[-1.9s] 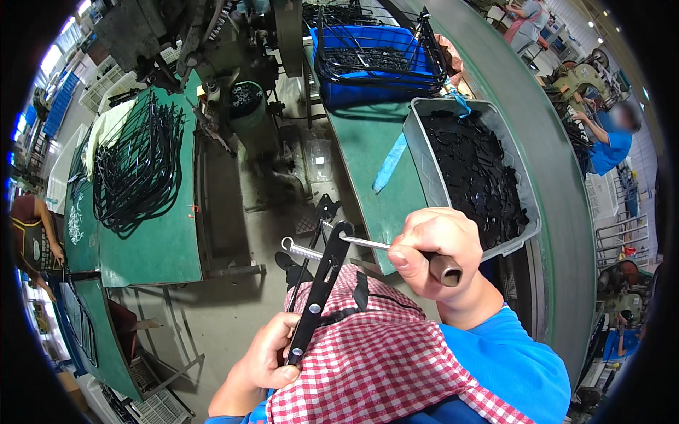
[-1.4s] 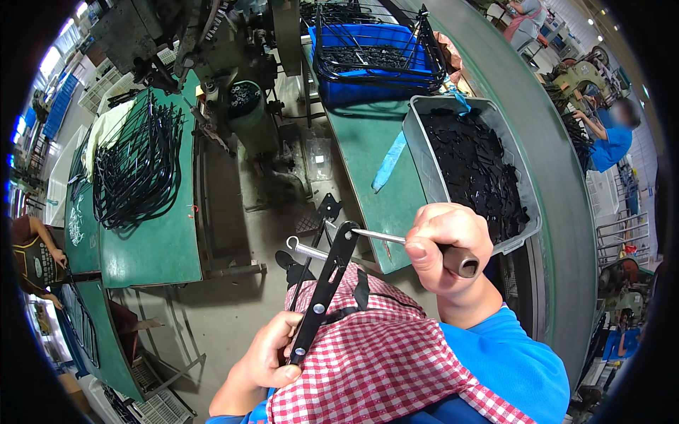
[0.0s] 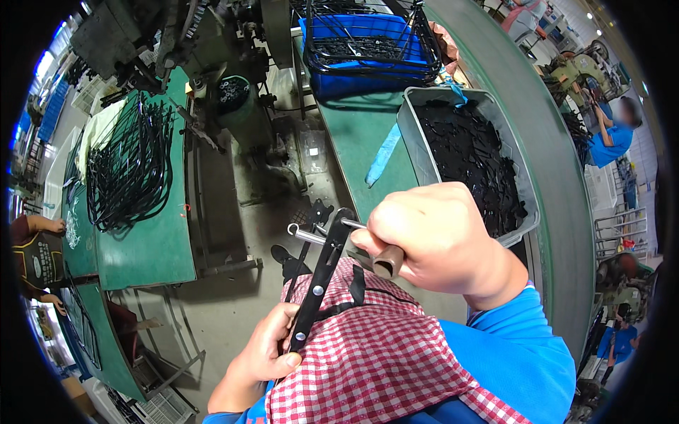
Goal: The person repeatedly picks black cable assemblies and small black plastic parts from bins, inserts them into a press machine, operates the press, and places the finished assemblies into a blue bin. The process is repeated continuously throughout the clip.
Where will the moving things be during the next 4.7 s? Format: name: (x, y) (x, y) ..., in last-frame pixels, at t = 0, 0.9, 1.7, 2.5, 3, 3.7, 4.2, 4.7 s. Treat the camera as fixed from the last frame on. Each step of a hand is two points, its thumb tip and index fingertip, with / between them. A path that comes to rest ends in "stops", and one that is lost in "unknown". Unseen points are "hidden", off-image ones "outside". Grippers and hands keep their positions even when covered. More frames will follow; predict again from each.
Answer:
metal T-handle wrench: (380, 250) (563, 177) (374, 208) (395, 195) stops
black U-shaped metal frame: (317, 284) (295, 279) (209, 226) (164, 164) (166, 163) (182, 164) (183, 178) (173, 181)
left hand: (304, 357)/(306, 316) (292, 344)/(294, 316) (189, 279)/(214, 267) (143, 185)/(174, 185) (145, 181)/(175, 183) (164, 193)/(190, 187) (169, 208)/(192, 192) (165, 205)/(187, 190)
right hand: (367, 245)/(386, 241) (490, 161)/(498, 160) (384, 206)/(384, 207) (194, 105)/(197, 107) (195, 106)/(198, 104) (215, 90)/(222, 80) (214, 94)/(219, 88) (183, 112)/(191, 109)

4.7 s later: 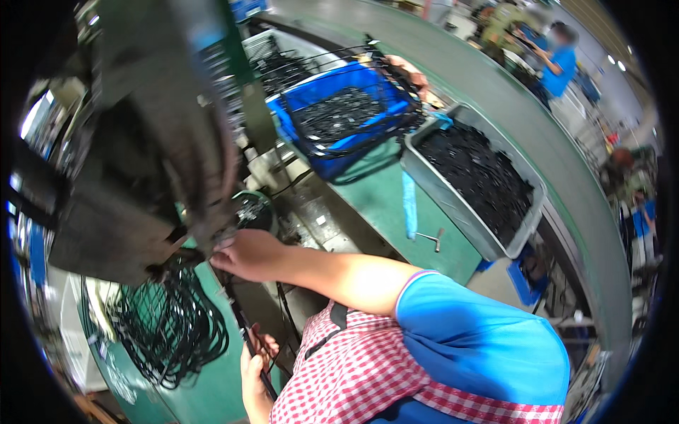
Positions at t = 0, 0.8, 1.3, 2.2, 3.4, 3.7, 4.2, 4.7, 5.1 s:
black U-shaped metal frame: (244, 326) (286, 316) (306, 301) (229, 358) (218, 374) (231, 396) hidden outside (398, 27)
small black bracket plate: hidden hidden (460, 163) (227, 260) (234, 252) (243, 265) outside hidden hidden
left hand: (258, 356)/(258, 326) (252, 344)/(259, 332) (271, 335)/(280, 331) (271, 352)/(277, 325) (270, 354)/(276, 332) (280, 382)/(285, 346) (423, 344)/(409, 204) (347, 72)/(312, 70) (307, 118)/(302, 113)
right hand: (223, 261)/(227, 252) (455, 175)/(463, 167) (455, 168)/(461, 159) (226, 238)/(229, 239) (232, 235)/(247, 237) (271, 229)/(270, 244) (389, 378)/(341, 339) (561, 185)/(533, 194) (472, 74)/(463, 69)

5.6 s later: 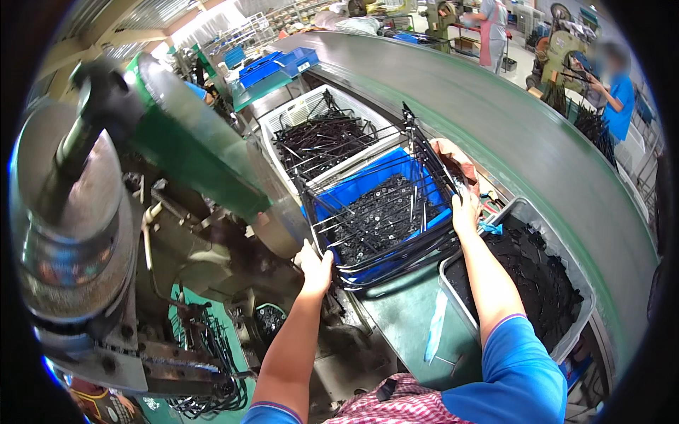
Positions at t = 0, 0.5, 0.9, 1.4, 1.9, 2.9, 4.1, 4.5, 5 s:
black U-shaped metal frame: (377, 207) (380, 226) stops
black U-shaped metal frame: hidden hidden (191, 373) (171, 376) outside outside (262, 420) (262, 423) (262, 416)
left hand: (329, 255)/(304, 241) (265, 406)/(269, 392) (180, 404)/(176, 405) (163, 415)/(155, 409) outside outside/(270, 415) outside/(278, 413) outside/(272, 412) outside/(267, 413)
right hand: (453, 198)/(463, 188) (321, 405)/(320, 402) (220, 367)/(220, 350) (227, 363)/(213, 342) (291, 408)/(282, 400) (237, 389)/(249, 390) (279, 320)/(275, 309) (229, 371)/(230, 366) (483, 297)/(496, 285)

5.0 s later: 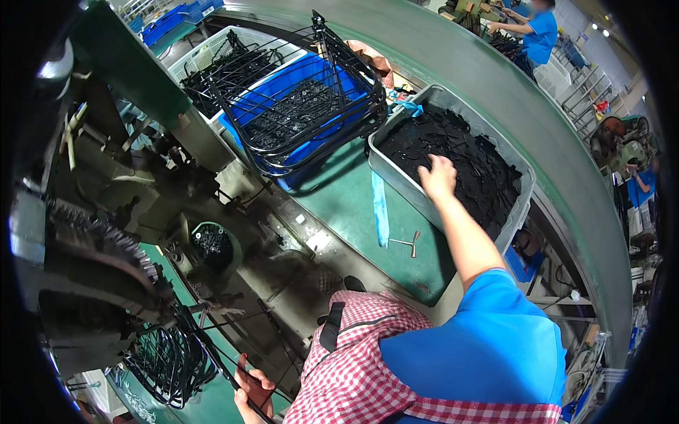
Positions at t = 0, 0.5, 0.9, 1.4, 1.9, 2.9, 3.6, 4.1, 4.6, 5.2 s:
black U-shaped metal frame: (239, 360) (238, 357) (242, 369) (239, 357) (241, 360) (234, 365) (304, 371) (295, 360) (232, 375) (233, 363)
small black bracket plate: hidden (459, 162) (247, 259) (211, 280) (197, 292) (191, 301) outside hidden hidden hidden
left hand: (239, 390)/(242, 356) (239, 383)/(241, 352) (244, 383)/(247, 349) (251, 374)/(248, 344) (248, 373)/(246, 344) (250, 380)/(243, 350) (256, 416)/(230, 396) (319, 378)/(275, 342) (251, 422)/(250, 376) (251, 404)/(243, 363)
right hand: (419, 171)/(429, 158) (449, 166)/(451, 164) (259, 259)/(255, 255) (210, 272)/(212, 279) (197, 282)/(208, 290) (211, 283)/(229, 298) (444, 295)/(370, 310) (244, 334)/(247, 331) (210, 343)/(217, 349) (223, 231)/(228, 227)

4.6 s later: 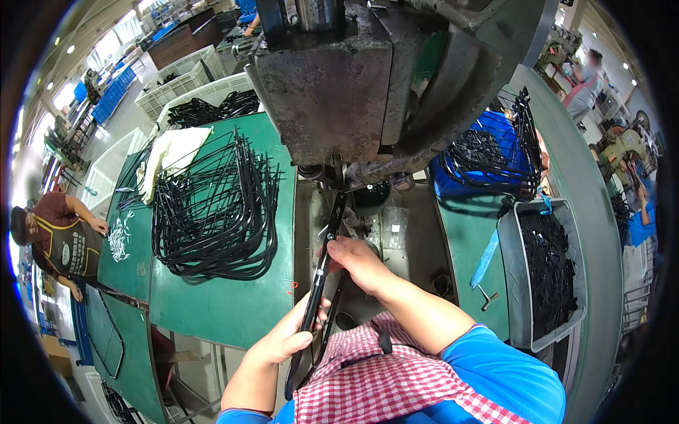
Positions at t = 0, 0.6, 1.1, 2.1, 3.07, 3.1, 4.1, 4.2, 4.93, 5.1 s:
black U-shaped metal frame: (319, 284) (317, 272) (314, 267) (351, 293) (357, 300) (357, 301) (314, 286) (312, 279) stops
small black bracket plate: hidden hidden hidden hidden (540, 249) (543, 249) (356, 208) (354, 210) (350, 203) (351, 202)
left hand: (311, 337)/(328, 299) (308, 323)/(318, 286) (305, 323)/(315, 285) (320, 298)/(317, 273) (332, 304)/(325, 275) (333, 304)/(326, 275) (310, 309)/(322, 292) (308, 309)/(321, 294) (317, 305)/(326, 270) (319, 303)/(328, 283)
right hand: (329, 243)/(318, 255) (377, 181)/(379, 182) (360, 187)/(359, 187) (526, 264)/(538, 256) (536, 251)/(536, 250) (540, 250)/(539, 250) (370, 210)/(371, 186) (361, 201)/(362, 183) (357, 183)/(364, 179) (356, 188)/(361, 180)

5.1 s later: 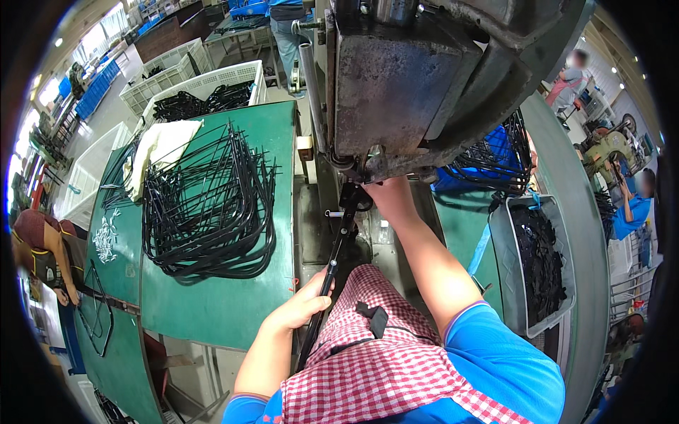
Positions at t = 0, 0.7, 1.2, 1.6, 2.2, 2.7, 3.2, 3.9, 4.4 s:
black U-shaped metal frame: (330, 273) (337, 265) (335, 270) (353, 302) (650, 215) (570, 132) (498, 131) (495, 169) (495, 169)
black U-shaped metal frame: hidden hidden hidden hidden hidden hidden hidden (209, 204) (198, 211)
small black bracket plate: hidden hidden hidden hidden (590, 85) (487, 4) hidden hidden hidden
small black bracket plate: (356, 196) (354, 200) (352, 198) (386, 236) hidden (624, 147) (519, 94) hidden hidden
left hand: (333, 299)/(336, 278) (344, 293)/(344, 267) (336, 292)/(338, 273) (332, 347)/(345, 311) (582, 256)/(598, 175) (465, 146)/(464, 131) (433, 148)/(424, 123) (310, 266)/(316, 255) (159, 250)/(150, 249)
right hand: (362, 182)/(367, 174) (361, 175)/(369, 165) (363, 183)/(366, 180) (415, 239)/(410, 242) (497, 314)/(502, 295) (581, 216)/(580, 210) (514, 162)/(523, 158) (377, 293)/(370, 291) (259, 203)/(271, 179)

